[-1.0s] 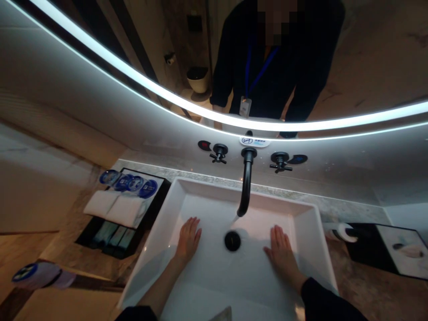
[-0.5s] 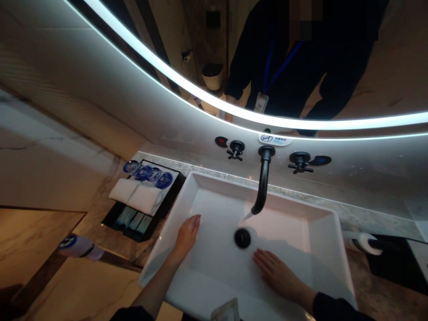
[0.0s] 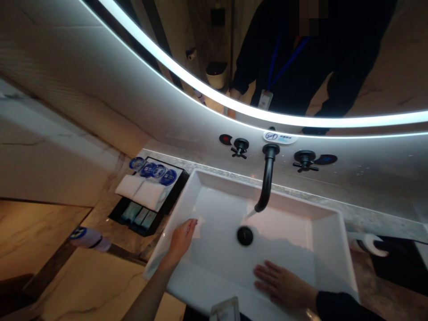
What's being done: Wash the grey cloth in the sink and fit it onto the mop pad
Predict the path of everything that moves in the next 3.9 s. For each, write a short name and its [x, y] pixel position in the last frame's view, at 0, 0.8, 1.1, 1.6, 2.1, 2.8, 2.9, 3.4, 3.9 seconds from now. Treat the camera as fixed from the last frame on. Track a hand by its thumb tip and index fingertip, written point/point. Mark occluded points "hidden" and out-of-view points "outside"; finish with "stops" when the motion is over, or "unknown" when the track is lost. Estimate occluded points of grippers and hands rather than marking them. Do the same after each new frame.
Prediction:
left hand: [195, 221]/[198, 223] [204, 230]/[206, 236] [208, 232]/[209, 236] [208, 234]/[211, 231] [216, 232]/[218, 230] [258, 207]/[258, 208] [262, 202]/[262, 205] [209, 213]/[207, 210] [210, 215]/[202, 204]
right hand: [270, 299]/[253, 285] [240, 283]/[228, 269] [223, 269]/[216, 250] [264, 290]/[250, 271] [248, 282]/[238, 262] [282, 231]/[299, 225] [282, 224]/[303, 224] [202, 230]/[199, 216] [266, 222]/[267, 210]

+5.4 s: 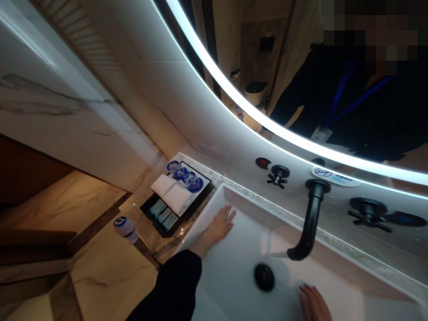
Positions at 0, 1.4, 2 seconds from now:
left hand: [235, 227]/[238, 214] [234, 251]/[236, 248] [245, 259]/[246, 255]
right hand: [299, 304]/[299, 292] outside [285, 301]/[282, 276]

